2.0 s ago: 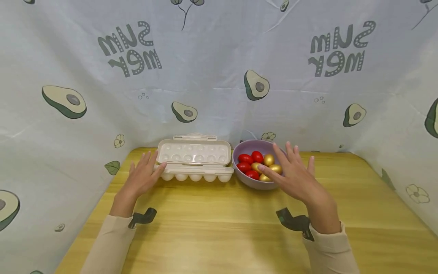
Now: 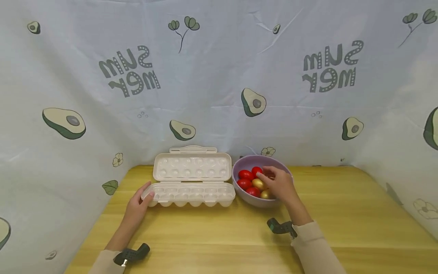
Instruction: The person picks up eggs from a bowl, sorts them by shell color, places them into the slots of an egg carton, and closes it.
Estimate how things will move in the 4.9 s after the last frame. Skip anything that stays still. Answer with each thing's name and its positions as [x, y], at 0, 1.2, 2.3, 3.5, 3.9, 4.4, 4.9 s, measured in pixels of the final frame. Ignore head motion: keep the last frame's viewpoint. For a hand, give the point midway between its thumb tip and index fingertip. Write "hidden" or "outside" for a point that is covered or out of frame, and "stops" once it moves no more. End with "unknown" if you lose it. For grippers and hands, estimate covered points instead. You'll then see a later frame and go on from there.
golden egg: [258, 183] [258, 182] [257, 183] [255, 178] [257, 177] [259, 174] [255, 170]
right hand: [269, 173] [265, 179] [265, 185] [265, 180] [266, 178] [267, 175] [263, 172]

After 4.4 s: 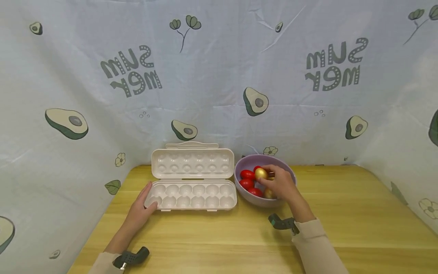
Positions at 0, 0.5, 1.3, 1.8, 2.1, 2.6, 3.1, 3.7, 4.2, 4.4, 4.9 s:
golden egg: [261, 174] [257, 170] [243, 171] [235, 170] [232, 171] [229, 174] [227, 179] [227, 184] [227, 185] [226, 185] [226, 189]
right hand: [269, 175] [265, 171] [250, 172] [243, 171] [239, 171] [236, 176] [234, 181] [233, 186] stops

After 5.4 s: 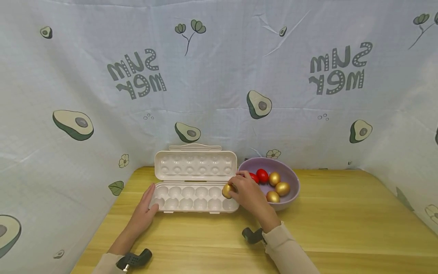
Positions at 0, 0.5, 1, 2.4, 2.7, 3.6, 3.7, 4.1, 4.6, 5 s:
right hand: [238, 190] [237, 186] [244, 177] [276, 186] [279, 191] [278, 195] stops

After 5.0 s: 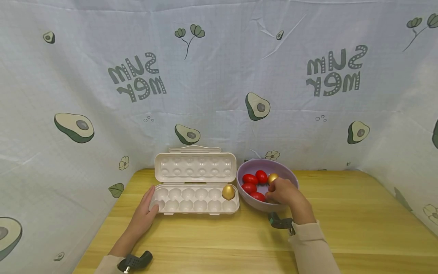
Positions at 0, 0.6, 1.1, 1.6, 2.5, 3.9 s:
golden egg: [272, 198] [270, 195] [270, 190] [268, 184] [260, 176] [236, 171]
right hand: [277, 198] [276, 196] [277, 190] [275, 185] [269, 175] [245, 168]

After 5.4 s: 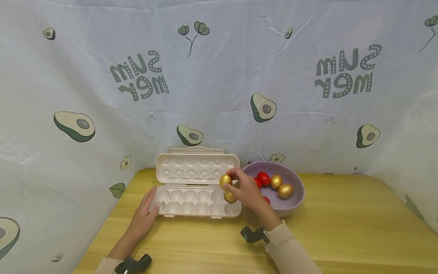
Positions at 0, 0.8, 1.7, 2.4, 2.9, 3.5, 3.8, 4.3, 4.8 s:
golden egg: [226, 182] [222, 187] [221, 191] [217, 195] stops
right hand: [233, 181] [229, 187] [228, 192] [228, 192] [229, 191] [231, 188] [233, 185] [247, 179] [259, 177]

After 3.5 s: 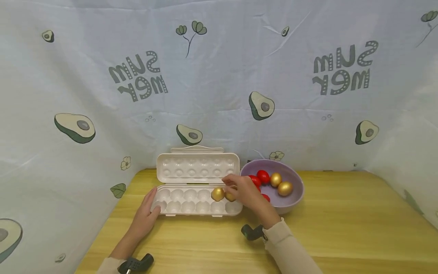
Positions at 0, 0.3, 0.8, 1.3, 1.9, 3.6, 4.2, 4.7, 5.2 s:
golden egg: [275, 180] [275, 180] [275, 180] hidden hidden [275, 178] [271, 181] [267, 182] [265, 184]
right hand: [231, 187] [233, 183] [246, 177] [258, 175] [271, 171] [283, 175] [278, 180] [275, 182] [273, 185]

